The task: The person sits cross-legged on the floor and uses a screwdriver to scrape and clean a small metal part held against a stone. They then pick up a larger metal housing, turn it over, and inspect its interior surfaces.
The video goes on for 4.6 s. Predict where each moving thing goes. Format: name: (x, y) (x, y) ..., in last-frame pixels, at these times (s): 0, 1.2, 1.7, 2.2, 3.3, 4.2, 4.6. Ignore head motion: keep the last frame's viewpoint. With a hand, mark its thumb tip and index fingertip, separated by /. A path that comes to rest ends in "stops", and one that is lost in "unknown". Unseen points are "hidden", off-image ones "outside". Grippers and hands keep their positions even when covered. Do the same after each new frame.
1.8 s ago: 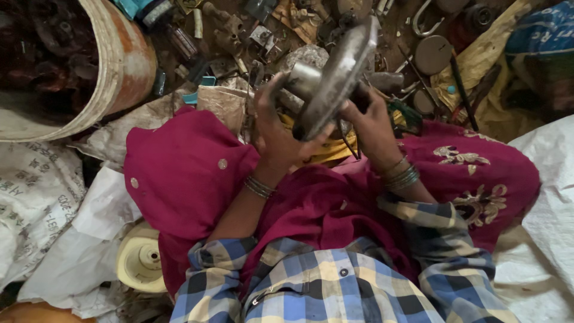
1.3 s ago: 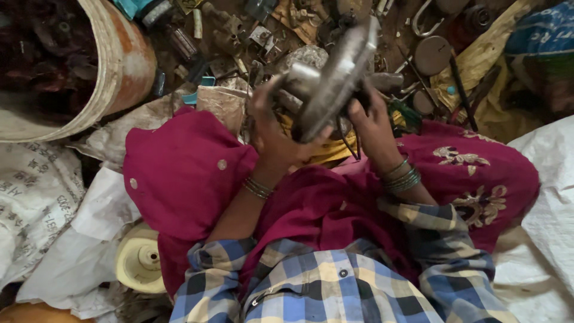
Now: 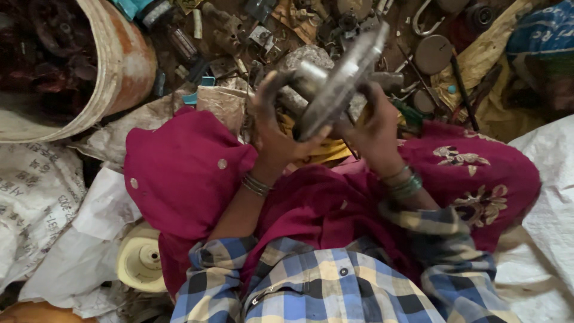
oval metal gear housing: (339, 83) (332, 77) (356, 92) (364, 107) (331, 74) (340, 79) (371, 108)
left hand: (328, 125)/(274, 78) (327, 118)/(276, 73) (335, 137)/(305, 101) (351, 149)/(309, 104) (314, 113)/(273, 71) (332, 126)/(285, 79) (349, 146)/(347, 135)
right hand: (335, 115)/(350, 86) (332, 112)/(345, 84) (355, 104)/(359, 81) (417, 87)/(393, 90) (328, 116)/(356, 80) (341, 115)/(360, 74) (361, 103)/(366, 72)

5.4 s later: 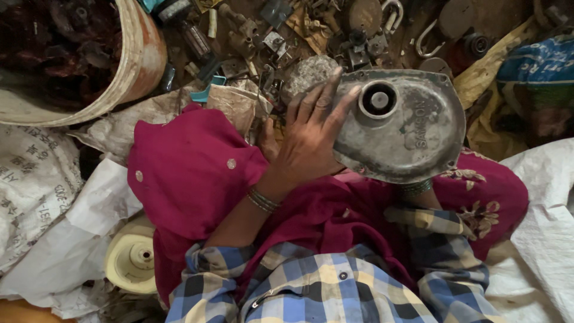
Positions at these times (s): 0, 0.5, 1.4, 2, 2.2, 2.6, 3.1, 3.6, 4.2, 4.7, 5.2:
oval metal gear housing: (393, 126) (382, 125) (368, 124) (352, 79) (315, 66) (324, 79) (335, 88) (328, 89) (325, 88) (332, 88) (330, 83)
left hand: (363, 152)/(347, 93) (350, 128)/(368, 121) (345, 141)/(361, 130) (312, 99)/(315, 86) (298, 88)/(295, 91) (302, 88)/(295, 86) (306, 89)/(311, 88) (301, 91)/(304, 83) (314, 92)/(316, 88) (329, 105)/(318, 104) (327, 94)/(311, 79)
right hand: (363, 112)/(366, 87) (361, 115)/(361, 93) (359, 117)/(357, 100) (365, 110)/(359, 100) (374, 100)/(369, 92) (371, 97)/(358, 87) (365, 101)/(358, 93) (367, 96)/(357, 96) (358, 96)/(357, 86) (338, 112)/(365, 72) (338, 120)/(370, 66)

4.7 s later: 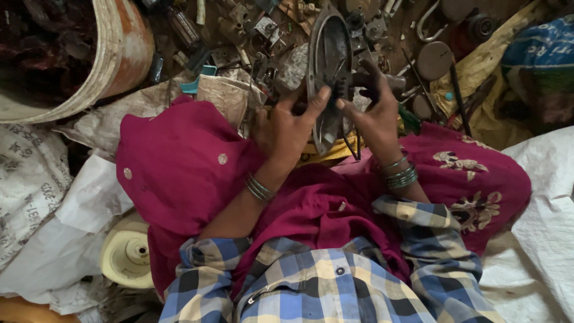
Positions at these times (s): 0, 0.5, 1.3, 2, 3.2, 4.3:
oval metal gear housing: (329, 79) (328, 74) (329, 65) (329, 84) (315, 80) (319, 76)
left hand: (326, 97)/(315, 96) (324, 86)/(308, 69) (326, 99)/(299, 67) (313, 86)/(308, 105) (281, 75)/(291, 89) (287, 83)/(295, 80)
right hand: (335, 104)/(365, 62) (335, 113)/(369, 55) (333, 114)/(350, 71) (333, 116)/(348, 76) (367, 87)/(373, 64) (356, 120)/(366, 111)

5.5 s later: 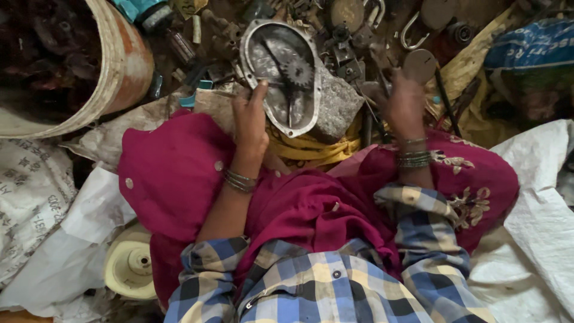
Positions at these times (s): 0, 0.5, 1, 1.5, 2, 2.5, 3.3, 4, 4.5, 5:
oval metal gear housing: (281, 77) (319, 82) (313, 76) (327, 89) (323, 86) (369, 84) (440, 127) (416, 152) (411, 153) (388, 141)
thin black-handled pliers: (382, 83) (397, 81) stops
left hand: (264, 83)/(269, 87) (290, 87)/(292, 105) (288, 89)/(286, 109) (314, 94)/(307, 88) (310, 90)/(301, 97) (371, 130)/(354, 92) (426, 180)/(397, 132) (414, 185)/(411, 141) (387, 177)/(405, 160) (369, 141)/(371, 119)
right hand: (373, 92)/(390, 75) (335, 104)/(338, 79) (333, 97)/(349, 70) (325, 113)/(343, 81) (325, 105)/(343, 80) (370, 110)/(370, 88) (434, 135)/(424, 96) (427, 148)/(422, 110) (419, 151)/(416, 115) (363, 150)/(371, 120)

